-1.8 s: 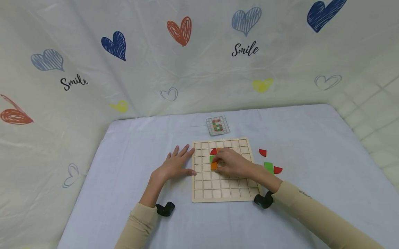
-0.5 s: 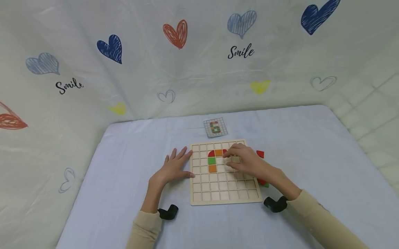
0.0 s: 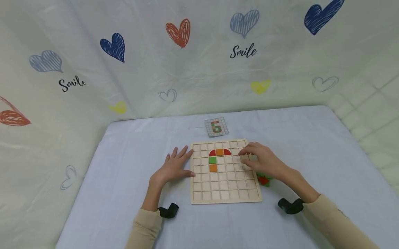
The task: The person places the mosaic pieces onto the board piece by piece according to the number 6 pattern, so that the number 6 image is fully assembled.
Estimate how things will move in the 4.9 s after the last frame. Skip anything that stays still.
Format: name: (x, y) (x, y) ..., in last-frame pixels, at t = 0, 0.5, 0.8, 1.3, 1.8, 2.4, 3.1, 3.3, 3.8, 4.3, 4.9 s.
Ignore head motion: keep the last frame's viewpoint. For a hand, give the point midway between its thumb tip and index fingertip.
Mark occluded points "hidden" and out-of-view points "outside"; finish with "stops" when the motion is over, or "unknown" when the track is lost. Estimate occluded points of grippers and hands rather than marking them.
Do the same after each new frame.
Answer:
green square tile: hidden (261, 172) (261, 172) (261, 172) (261, 172) (263, 170) (259, 165) (255, 165) (247, 165) (235, 166) (226, 167)
right hand: (247, 160) (261, 156) (263, 155) (268, 158) (267, 172) (267, 172) (263, 167) (260, 167) (251, 167) (240, 168) (231, 170)

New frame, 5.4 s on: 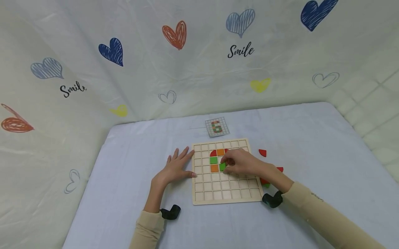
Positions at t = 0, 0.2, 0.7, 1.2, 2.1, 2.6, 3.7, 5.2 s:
red quarter-circle tile: (263, 152) (263, 152) (263, 152) hidden hidden (261, 151) (256, 149) (232, 164)
right hand: (228, 169) (228, 170) (229, 168) (240, 160) (265, 150) (268, 153) (261, 151) (236, 165)

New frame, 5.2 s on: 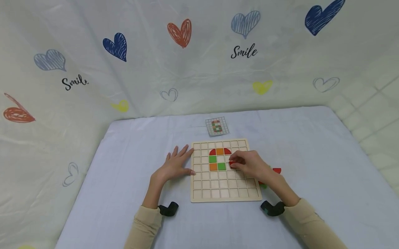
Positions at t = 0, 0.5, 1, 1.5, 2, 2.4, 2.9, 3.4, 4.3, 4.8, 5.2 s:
green square tile: (266, 168) (266, 168) (266, 168) (266, 168) (266, 168) (266, 168) (266, 167) (264, 165) (254, 167) (242, 169) (236, 173)
right hand: (236, 165) (234, 166) (235, 168) (245, 162) (261, 166) (269, 169) (268, 170) (267, 168) (259, 169) (247, 172) (240, 175)

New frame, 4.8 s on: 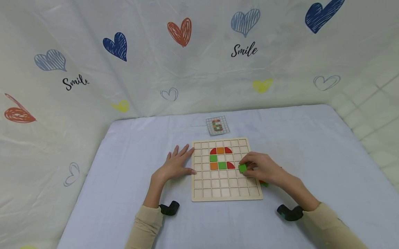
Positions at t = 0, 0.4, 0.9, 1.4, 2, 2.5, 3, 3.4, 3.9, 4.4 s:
green square tile: (243, 168) (237, 172) (232, 173) stops
red quarter-circle tile: (263, 179) (263, 179) (263, 179) (263, 179) (263, 179) (263, 179) (264, 178) (262, 174) (252, 177) (242, 180)
right hand: (247, 170) (241, 174) (236, 176) (238, 176) (257, 174) (266, 179) (266, 182) (266, 177) (256, 179) (247, 180)

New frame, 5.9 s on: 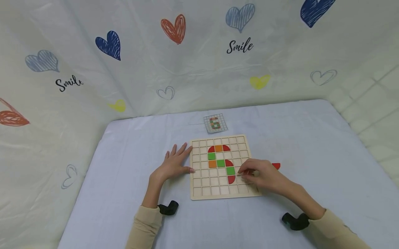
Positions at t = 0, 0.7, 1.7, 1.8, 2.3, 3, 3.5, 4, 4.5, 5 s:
green square tile: hidden (263, 176) (261, 171) (260, 170) (257, 169) (246, 173) (236, 175) (227, 178) (223, 180) (223, 180)
right hand: (247, 177) (264, 177) (264, 173) (263, 172) (262, 171) (252, 176) (242, 178) (232, 181) (228, 182) (229, 182)

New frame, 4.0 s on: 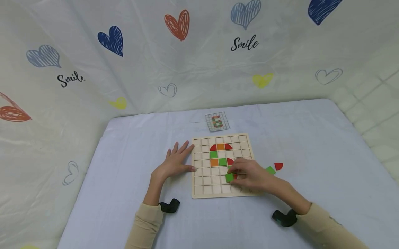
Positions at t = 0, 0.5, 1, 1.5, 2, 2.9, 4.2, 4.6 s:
red quarter-circle tile: (279, 166) (279, 166) (279, 166) (279, 166) (279, 166) (280, 166) (275, 166) (265, 166)
right hand: (234, 180) (230, 182) (230, 182) (251, 176) (269, 176) (283, 169) (278, 167) (268, 166)

